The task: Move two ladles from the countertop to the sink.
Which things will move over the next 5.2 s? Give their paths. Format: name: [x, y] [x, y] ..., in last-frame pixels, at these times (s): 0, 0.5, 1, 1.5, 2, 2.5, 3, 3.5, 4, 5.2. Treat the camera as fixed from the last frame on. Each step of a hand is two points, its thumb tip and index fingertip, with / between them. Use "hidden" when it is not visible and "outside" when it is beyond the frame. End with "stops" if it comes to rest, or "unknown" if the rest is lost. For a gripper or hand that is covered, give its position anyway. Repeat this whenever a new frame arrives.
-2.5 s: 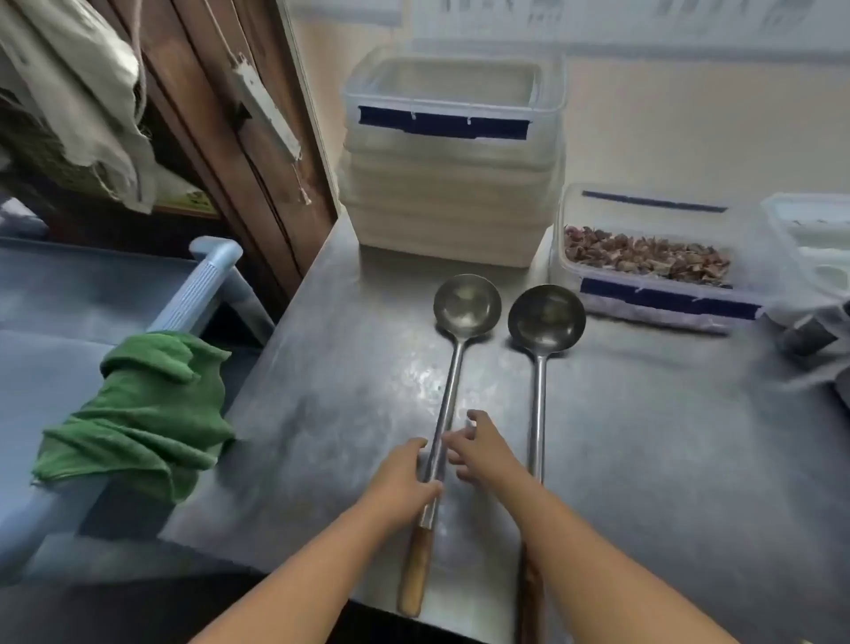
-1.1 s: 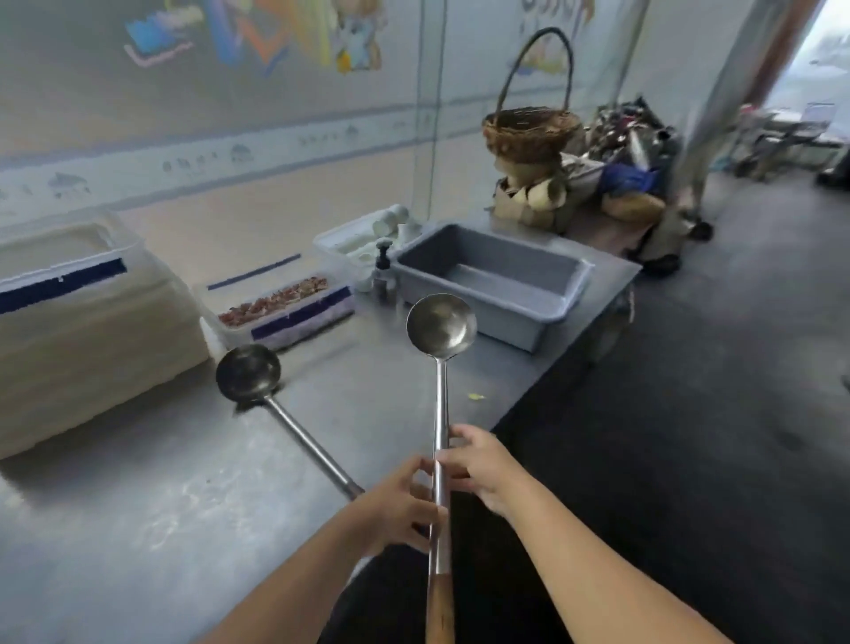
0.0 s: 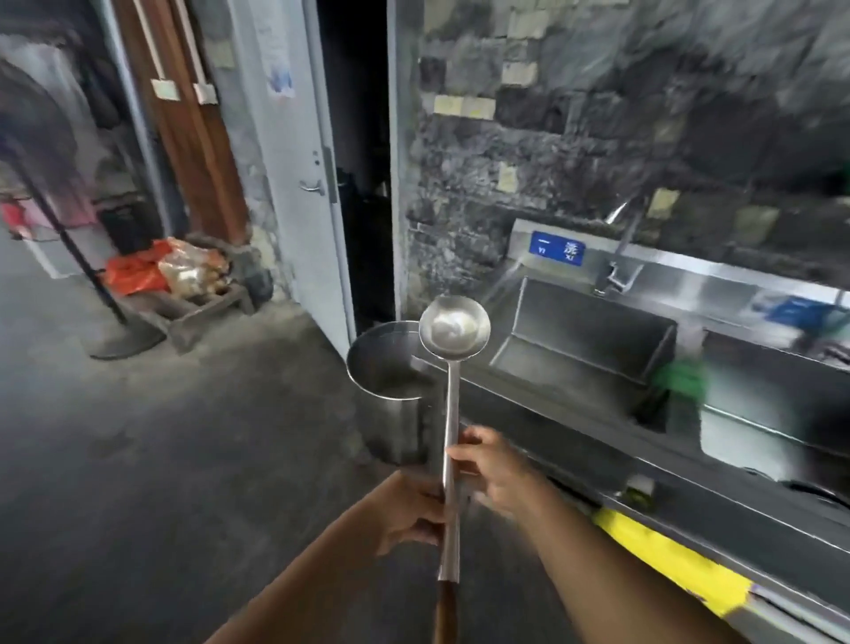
steel ladle with light wooden handle: [452, 432] [516, 345] [540, 321] [536, 337] [531, 347] stops
left hand: [442, 520]/[459, 509] [500, 391]/[512, 390] [536, 342]/[543, 340] [531, 350]/[536, 347] [527, 358]/[530, 361] [522, 371]/[528, 369] [519, 365]/[518, 364] [596, 364]/[598, 368] outside unknown
right hand: [443, 456]/[445, 443] [509, 365]/[512, 355] [534, 342]/[532, 335] [531, 355]/[529, 351] [525, 360]/[525, 357] [523, 372]/[522, 368] [526, 367]/[527, 370] [618, 378]/[626, 382] outside unknown

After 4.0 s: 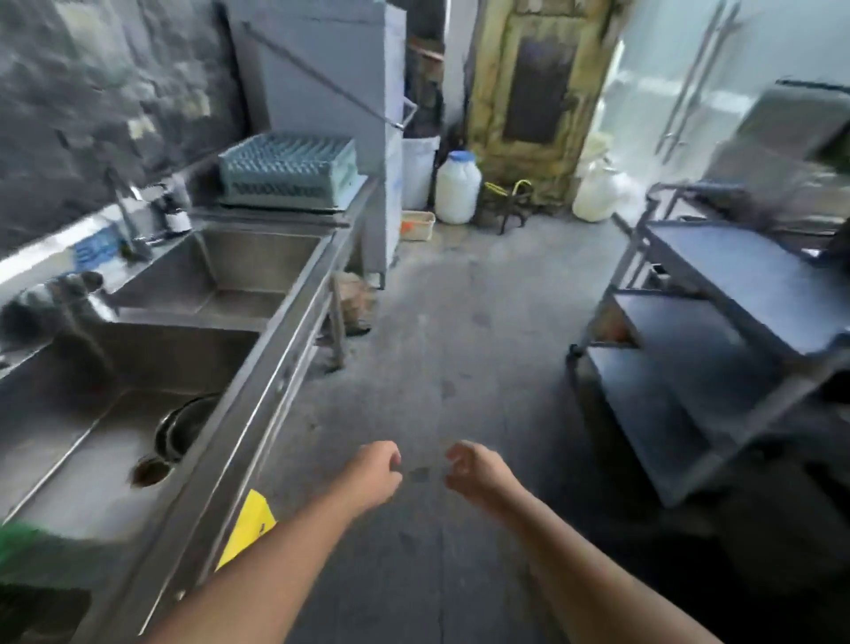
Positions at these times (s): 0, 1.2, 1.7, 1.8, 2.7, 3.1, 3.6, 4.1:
left hand: [398, 477]/[400, 468] outside outside outside outside outside outside outside
right hand: [445, 483]/[447, 463] outside outside outside outside outside outside outside

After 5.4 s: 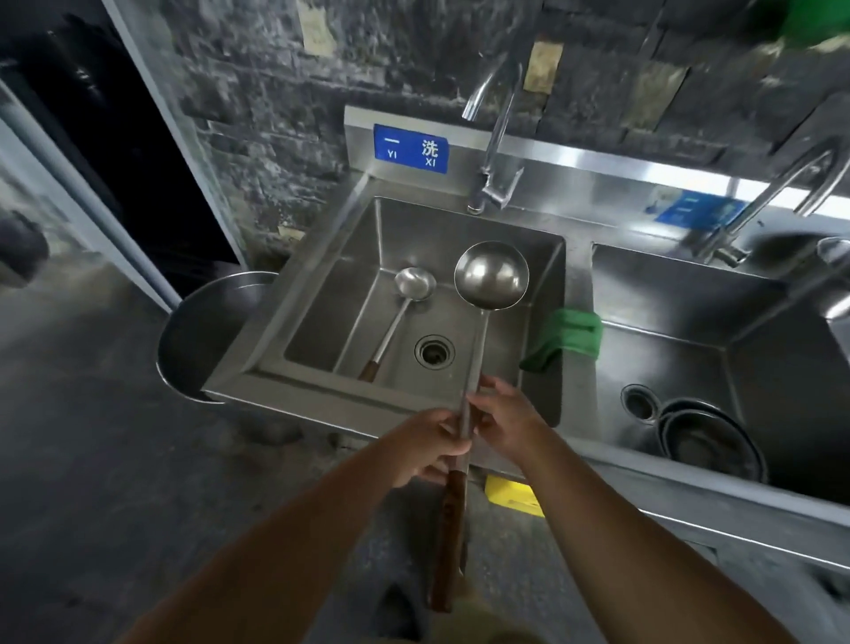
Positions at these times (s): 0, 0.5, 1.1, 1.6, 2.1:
dark steel ladle with dark wooden handle: [467, 405] [476, 328] stops
left hand: [469, 445]/[471, 434] [475, 353]/[475, 352] [469, 345]/[468, 347] stops
right hand: [462, 398]/[464, 381] [468, 343]/[465, 337] stops

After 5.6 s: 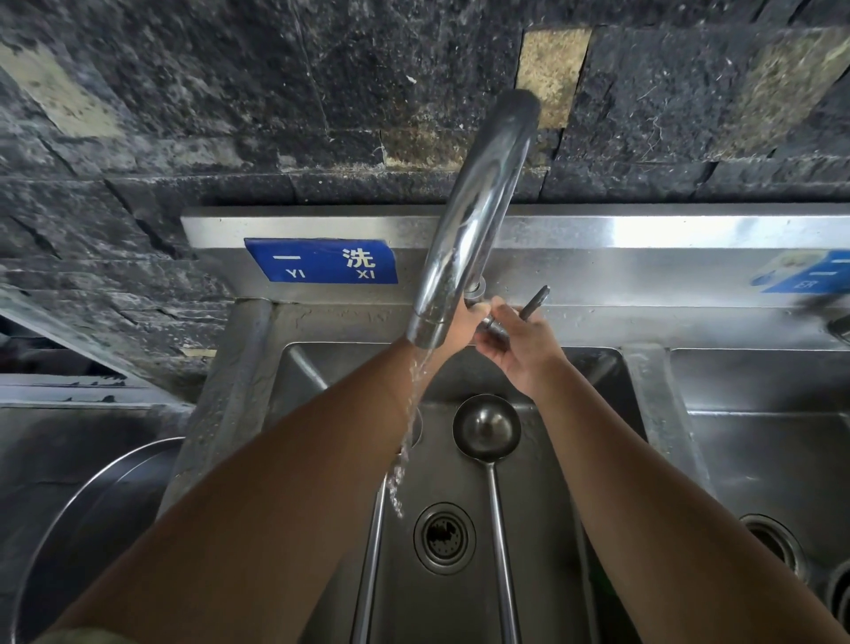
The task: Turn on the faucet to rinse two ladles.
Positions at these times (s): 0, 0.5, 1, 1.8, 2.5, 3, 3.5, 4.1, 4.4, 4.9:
steel ladle with light wooden handle: [373, 551] [373, 551] [367, 562] [385, 515] [434, 486] [404, 511] [422, 511] [362, 531] [247, 535] [190, 559]
right hand: [491, 302]/[485, 311] [409, 447]/[397, 462] [379, 495]/[375, 497] [405, 489]/[398, 485] [474, 425]/[462, 454] [429, 449]/[417, 489] [383, 458]/[373, 496] [491, 463]/[485, 497] [425, 466]/[388, 481] [444, 512]/[424, 517]

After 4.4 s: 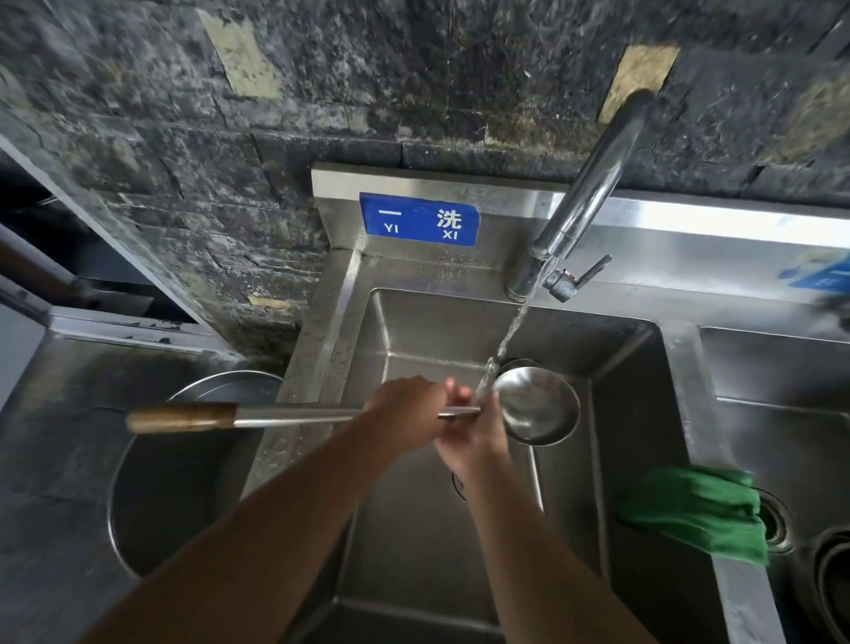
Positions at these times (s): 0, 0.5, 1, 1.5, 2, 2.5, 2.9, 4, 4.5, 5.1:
steel ladle with light wooden handle: [365, 413] [326, 422] [288, 460] [289, 458] [298, 466] [326, 480] [304, 489] [439, 431] [441, 455] [388, 464]
left hand: [448, 410]/[437, 403] [432, 410]/[402, 416] [408, 439]/[378, 440] [413, 432]/[383, 435] [412, 433]/[386, 431] [421, 435]/[407, 427] [411, 443]/[389, 440] [460, 395]/[456, 411] [448, 461]/[446, 483] [395, 464]/[403, 493]
right hand: [493, 390]/[468, 393] [514, 418]/[496, 421] [468, 392]/[460, 404] [467, 404]/[465, 422] [485, 404]/[488, 410] [457, 395]/[459, 392] [466, 388]/[462, 414] [464, 379]/[441, 387] [476, 392]/[464, 406] [393, 452]/[381, 453]

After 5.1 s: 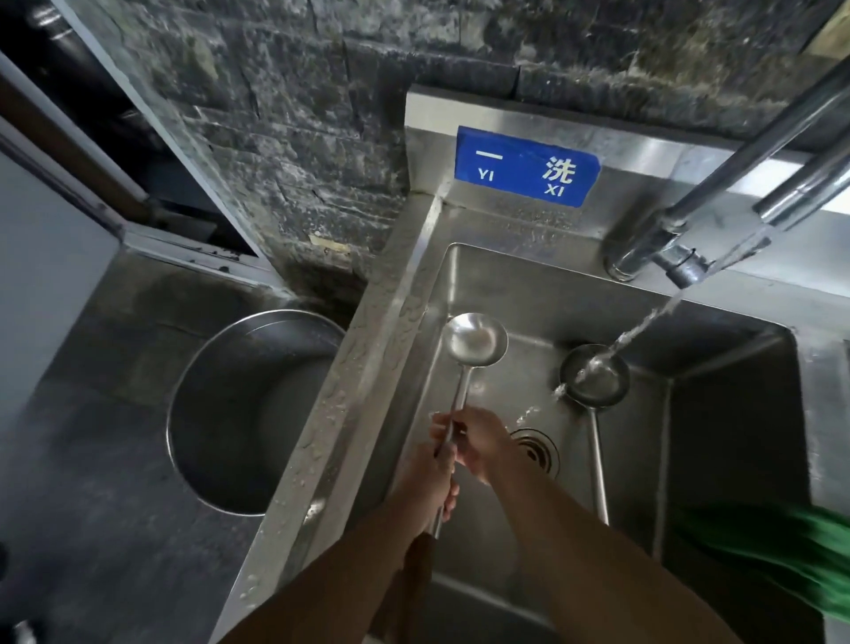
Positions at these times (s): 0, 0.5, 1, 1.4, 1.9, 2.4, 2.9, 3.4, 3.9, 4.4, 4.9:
dark steel ladle with dark wooden handle: [599, 478] [599, 478] [599, 478] [599, 478] [654, 527] [590, 463] [566, 407] [563, 396] [584, 409] [533, 413] [544, 410]
left hand: [455, 439]/[460, 470] [445, 423]/[450, 449] [441, 442]/[448, 463] [466, 458]/[457, 442] [639, 583]/[637, 593] [516, 486]/[503, 492] [512, 395]/[474, 404] [472, 357]/[437, 380] [481, 384]/[458, 395] [422, 366]/[401, 386] [445, 372]/[419, 400]
right hand: [450, 423]/[437, 422] [446, 418]/[439, 416] [440, 428]/[437, 423] [518, 454]/[511, 450] [590, 505]/[585, 510] [530, 443]/[527, 442] [522, 378]/[507, 396] [630, 375]/[633, 400] [510, 370]/[511, 398] [606, 385]/[612, 407] [519, 367]/[510, 394]

